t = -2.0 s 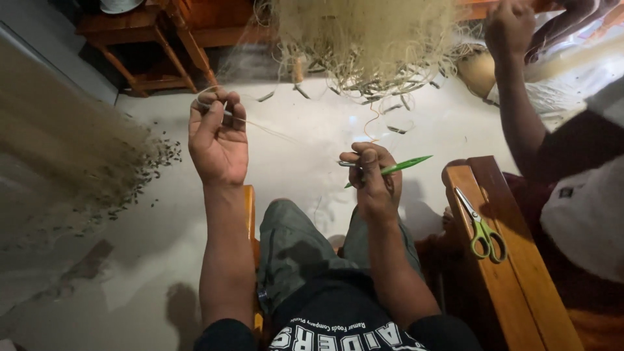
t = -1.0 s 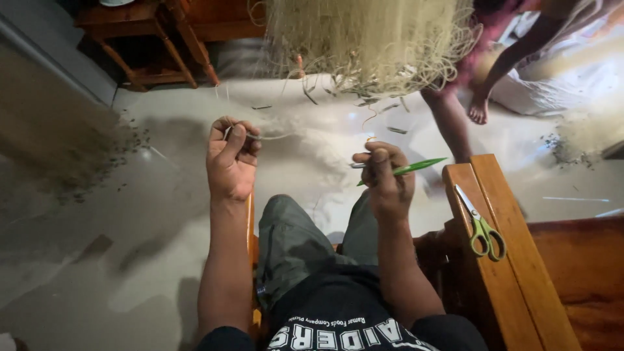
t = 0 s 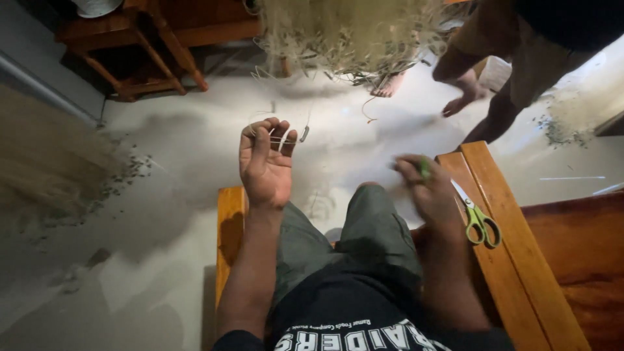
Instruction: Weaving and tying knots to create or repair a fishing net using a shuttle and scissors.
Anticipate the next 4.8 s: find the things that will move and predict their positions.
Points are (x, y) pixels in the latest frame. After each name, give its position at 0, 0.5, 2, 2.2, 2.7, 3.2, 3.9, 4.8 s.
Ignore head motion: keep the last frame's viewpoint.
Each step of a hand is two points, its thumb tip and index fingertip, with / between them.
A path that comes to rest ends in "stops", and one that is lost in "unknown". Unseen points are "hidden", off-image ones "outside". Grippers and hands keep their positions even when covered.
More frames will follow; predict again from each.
green netting shuttle: (424, 170) (481, 212) (383, 210) (374, 206) (397, 191) (416, 156) (405, 163) (389, 183)
green-handled scissors: (475, 214) (471, 205) (347, 183) (340, 177) (367, 155) (398, 116) (382, 128) (354, 156)
fishing net with weighted edge line: (283, 140) (251, 146) (266, 183) (270, 180) (299, 141) (332, 101) (325, 120) (302, 156)
left hand: (259, 132)/(264, 128) (228, 140)/(233, 141) (257, 184)/(248, 189) (270, 182)/(253, 190) (305, 143)/(286, 154) (335, 105)/(319, 116) (329, 124)/(316, 133) (303, 159)/(287, 167)
right hand: (395, 164)/(396, 159) (485, 224)/(486, 209) (373, 201)/(358, 171) (370, 191)/(351, 163) (395, 171)/(381, 141) (421, 139)/(411, 105) (410, 150)/(396, 115) (388, 169)/(366, 144)

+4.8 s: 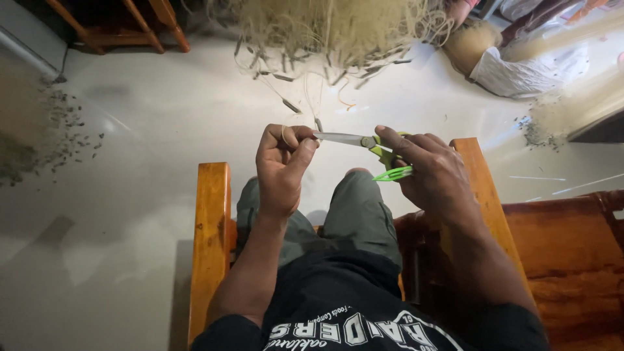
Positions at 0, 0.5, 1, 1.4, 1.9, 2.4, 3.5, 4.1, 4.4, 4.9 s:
green netting shuttle: (398, 174) (479, 166) (483, 180) (483, 173) (436, 174) (404, 178) (404, 177) (378, 161) (340, 113) (342, 81)
green-handled scissors: (371, 142) (466, 153) (470, 170) (473, 154) (430, 155) (392, 163) (391, 162) (376, 149) (346, 102) (349, 74)
fishing net with weighted edge line: (310, 137) (184, 98) (169, 86) (232, 90) (331, 101) (73, 104) (171, 54) (194, 66) (207, 89) (221, 111)
left hand: (311, 141)/(293, 148) (161, 96)/(170, 100) (110, 58)/(129, 71) (195, 66)/(204, 84) (316, 102)/(332, 69) (47, 71)/(61, 80) (125, 3)/(137, 7) (159, 21)/(169, 24) (173, 46)/(182, 41) (178, 62)/(193, 62)
right hand: (397, 158)/(380, 130) (472, 178)/(476, 156) (473, 188)/(481, 184) (469, 177)/(485, 154) (426, 162)/(439, 143) (401, 178)/(399, 152) (396, 177)/(399, 151) (368, 161)/(376, 137) (318, 117)/(333, 94) (311, 74)/(333, 60)

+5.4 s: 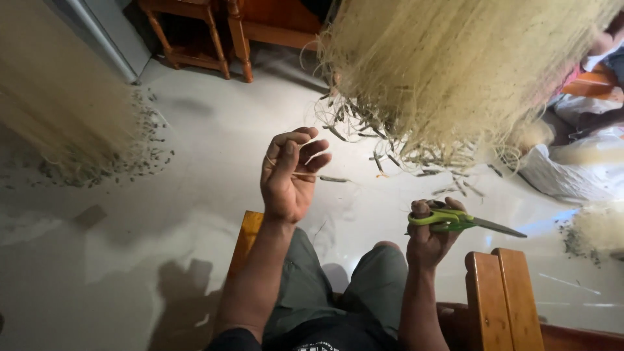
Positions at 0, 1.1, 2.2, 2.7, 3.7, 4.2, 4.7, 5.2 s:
green netting shuttle: (449, 224) (412, 218) (425, 233) (479, 250) (517, 321) (465, 240) (555, 234) (506, 209)
green-handled scissors: (460, 220) (412, 191) (422, 210) (473, 234) (506, 308) (541, 295) stops
fishing net with weighted edge line: (322, 177) (360, 182) (323, 185) (322, 186) (319, 176) (370, 198) (365, 201) (337, 187)
left hand: (292, 146)/(304, 140) (371, 181)/(358, 179) (354, 178)/(313, 175) (346, 174)/(319, 182) (330, 166)/(316, 167) (413, 228)/(383, 214) (406, 210)/(374, 213) (369, 184)/(333, 193)
right hand: (421, 203)/(448, 198) (392, 205)/(412, 181) (399, 216)/(418, 195) (462, 242)/(481, 227) (513, 331)/(528, 318) (450, 239)/(461, 235) (569, 242)/(563, 228) (525, 215)/(521, 196)

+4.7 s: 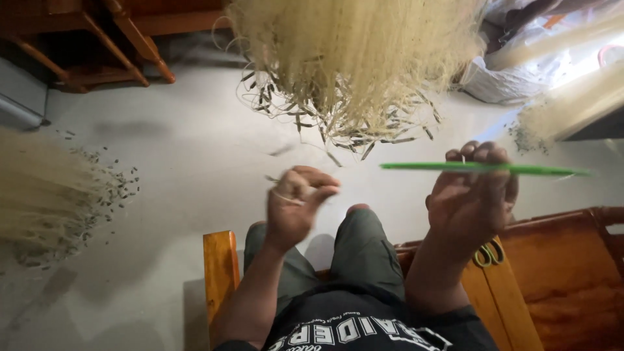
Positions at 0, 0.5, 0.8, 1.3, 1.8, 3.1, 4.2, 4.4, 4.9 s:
green netting shuttle: (483, 169) (435, 155) (412, 148) (383, 153) (435, 161) (465, 183) (385, 146) (417, 146) (482, 154)
fishing net with weighted edge line: (297, 195) (263, 190) (251, 180) (316, 175) (291, 172) (261, 179) (307, 185) (293, 181) (266, 178)
left hand: (341, 190)/(310, 204) (295, 175)/(261, 198) (279, 163)/(250, 188) (365, 180)/(327, 179) (328, 170)/(288, 186) (286, 175)/(257, 184) (347, 177)/(314, 192) (327, 176)/(296, 189) (295, 177)/(266, 184)
right hand: (496, 173)/(488, 161) (453, 157)/(446, 138) (430, 150)/(423, 132) (401, 149)/(385, 141) (453, 165)/(448, 151) (477, 185)/(462, 167) (411, 140)/(374, 128) (448, 137)/(420, 122) (511, 148)/(497, 133)

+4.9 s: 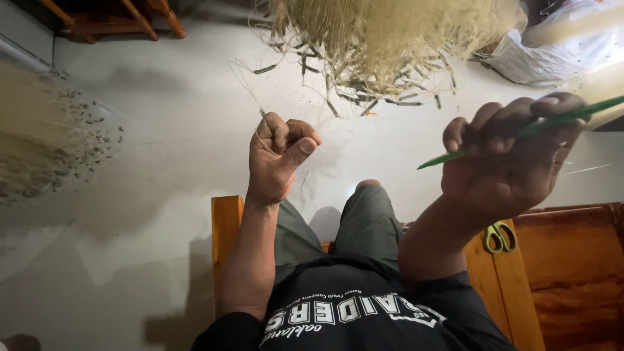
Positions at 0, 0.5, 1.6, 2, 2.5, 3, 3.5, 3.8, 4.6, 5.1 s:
green netting shuttle: (527, 131) (405, 152) (371, 150) (371, 148) (371, 156) (368, 163) (353, 144) (368, 135) (326, 239) (343, 158)
fishing net with weighted edge line: (281, 142) (283, 150) (291, 160) (290, 159) (290, 162) (288, 166) (275, 168) (284, 165) (300, 144) (293, 150)
left hand: (312, 144)/(280, 149) (313, 147)/(280, 160) (306, 153)/(288, 164) (304, 153)/(288, 164) (304, 156)/(288, 168) (301, 159)/(286, 174) (300, 159)/(273, 175) (311, 161)/(282, 167) (329, 136)/(302, 147) (319, 145)/(292, 156)
right hand: (562, 126)/(551, 107) (363, 156)/(376, 123) (327, 151)/(331, 149) (325, 147)/(328, 147) (323, 151)/(327, 151) (321, 158)/(326, 156) (352, 148)/(344, 135) (345, 143)/(337, 139) (328, 248)/(316, 246) (345, 164)/(346, 153)

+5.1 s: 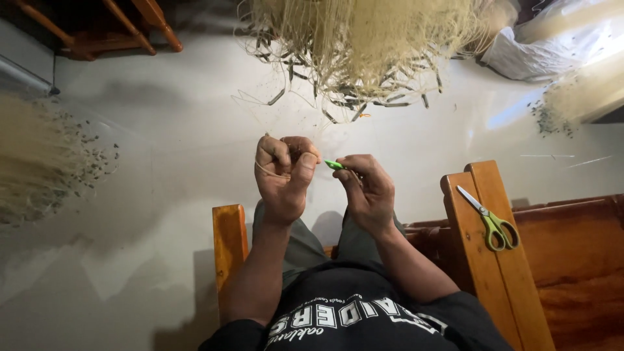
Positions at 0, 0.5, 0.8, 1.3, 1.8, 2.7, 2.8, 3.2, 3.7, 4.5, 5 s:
green netting shuttle: (338, 166) (362, 166) (418, 242) (352, 169) (349, 162) (310, 170) (315, 173) (409, 167) (401, 204) (337, 141) (330, 146)
fishing net with weighted edge line: (288, 161) (296, 166) (289, 163) (292, 163) (270, 151) (286, 161) (291, 161) (282, 157) (280, 160) (275, 154) (288, 155)
left hand: (313, 155)/(287, 166) (321, 159)/(298, 174) (317, 155)/(292, 170) (319, 156)/(291, 168) (301, 147)/(272, 154) (297, 180)/(296, 162) (306, 178)/(302, 162) (318, 158)/(289, 164) (319, 155)/(286, 166) (297, 147)/(278, 154) (285, 146)/(289, 153)
right hand: (340, 172)/(341, 161) (363, 173)/(362, 142) (402, 240)/(405, 220) (335, 172)/(330, 185) (342, 171)/(327, 181) (318, 166)/(318, 157) (317, 176)/(315, 168) (397, 176)/(388, 171) (364, 206)/(350, 200) (333, 141)/(327, 128) (319, 153)/(323, 136)

